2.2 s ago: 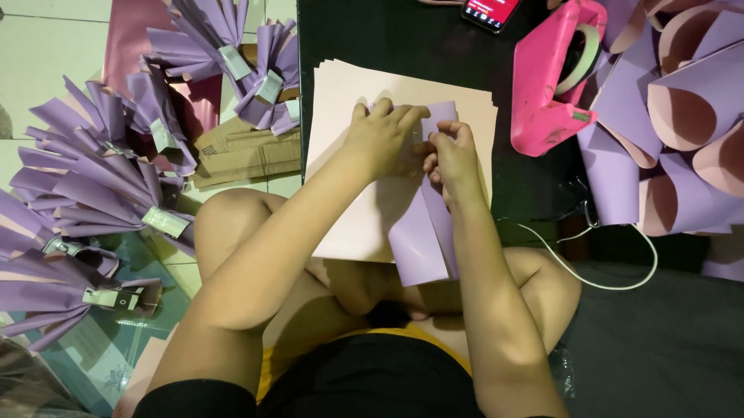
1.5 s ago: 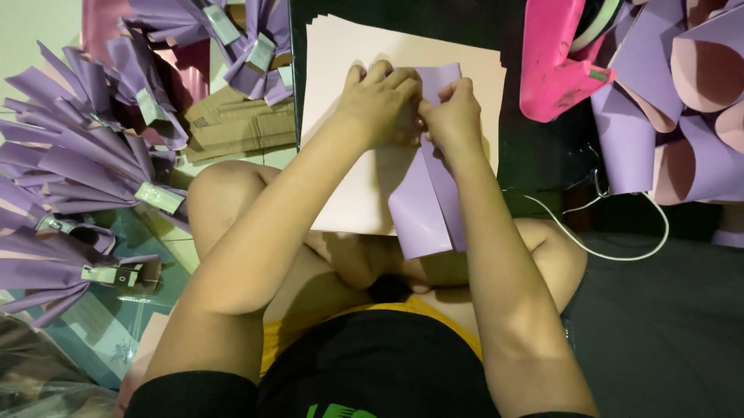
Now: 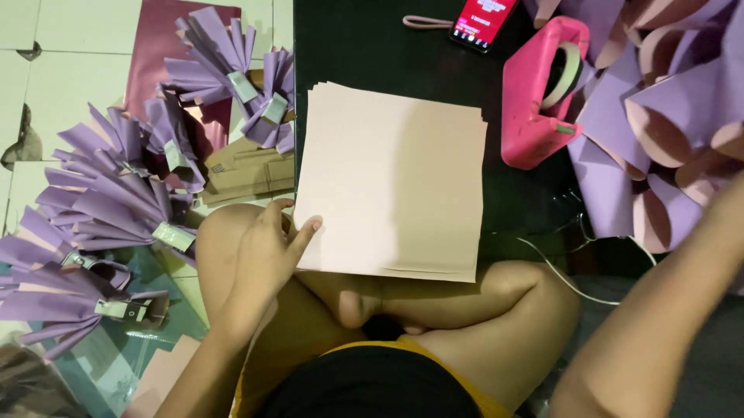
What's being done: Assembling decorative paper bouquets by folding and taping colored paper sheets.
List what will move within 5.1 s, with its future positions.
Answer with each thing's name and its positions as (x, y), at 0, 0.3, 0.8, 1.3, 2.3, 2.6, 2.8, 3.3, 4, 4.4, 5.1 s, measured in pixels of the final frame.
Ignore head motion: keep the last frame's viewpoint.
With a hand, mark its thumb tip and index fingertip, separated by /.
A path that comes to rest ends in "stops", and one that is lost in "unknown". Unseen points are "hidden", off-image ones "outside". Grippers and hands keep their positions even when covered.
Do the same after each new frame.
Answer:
purple and pink paper sheet: (391, 183) (387, 183) (393, 185) (398, 186) (431, 195) (424, 195) (407, 190) (402, 191) stops
left hand: (316, 224)/(289, 207) (306, 224)/(290, 233) (310, 221)/(299, 230) (319, 227)/(314, 229) (396, 216)/(404, 172) (393, 216)/(398, 169) (393, 213)/(396, 168) (392, 199)/(388, 161) (389, 203)/(395, 149) (389, 202)/(395, 148) (387, 209)/(393, 146)

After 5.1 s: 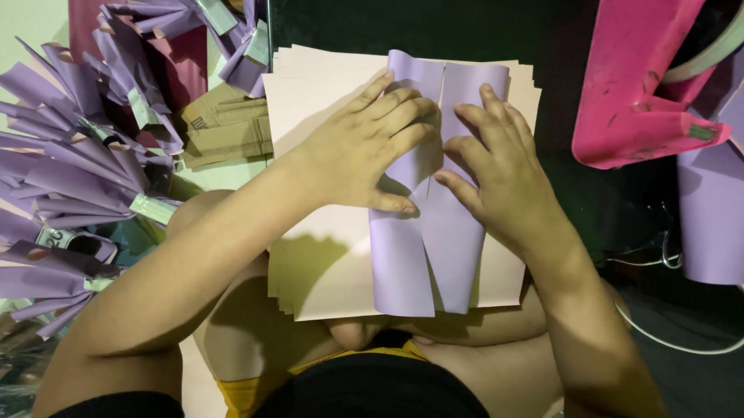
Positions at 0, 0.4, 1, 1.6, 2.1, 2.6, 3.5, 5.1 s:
purple and pink paper sheet: (432, 186) (434, 187) (439, 187) (435, 183) (431, 190) (433, 181) (441, 175) outside
left hand: (412, 215)/(428, 129) (410, 216)/(432, 128) (411, 203)/(429, 121) (404, 196)/(433, 115) (411, 205)/(424, 123) (410, 201)/(445, 80) (411, 184)/(459, 56) (315, 234)/(287, 198)
right hand: (436, 178)/(450, 153) (433, 182)/(448, 149) outside/(733, 102) (683, 131)/(676, 140) (531, 130)/(538, 114) (477, 96)/(495, 75) (458, 93)/(476, 90) outside

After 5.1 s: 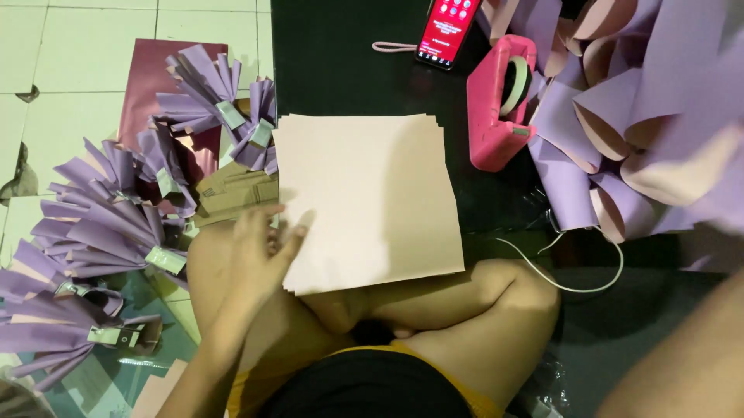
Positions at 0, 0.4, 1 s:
purple and pink paper sheet: (697, 134) (654, 82) (654, 82)
left hand: (306, 231)/(284, 211) (297, 248)/(276, 237) (287, 231)/(274, 222)
right hand: (686, 199)/(729, 174) (726, 209)/(723, 199) (459, 251)/(468, 250)

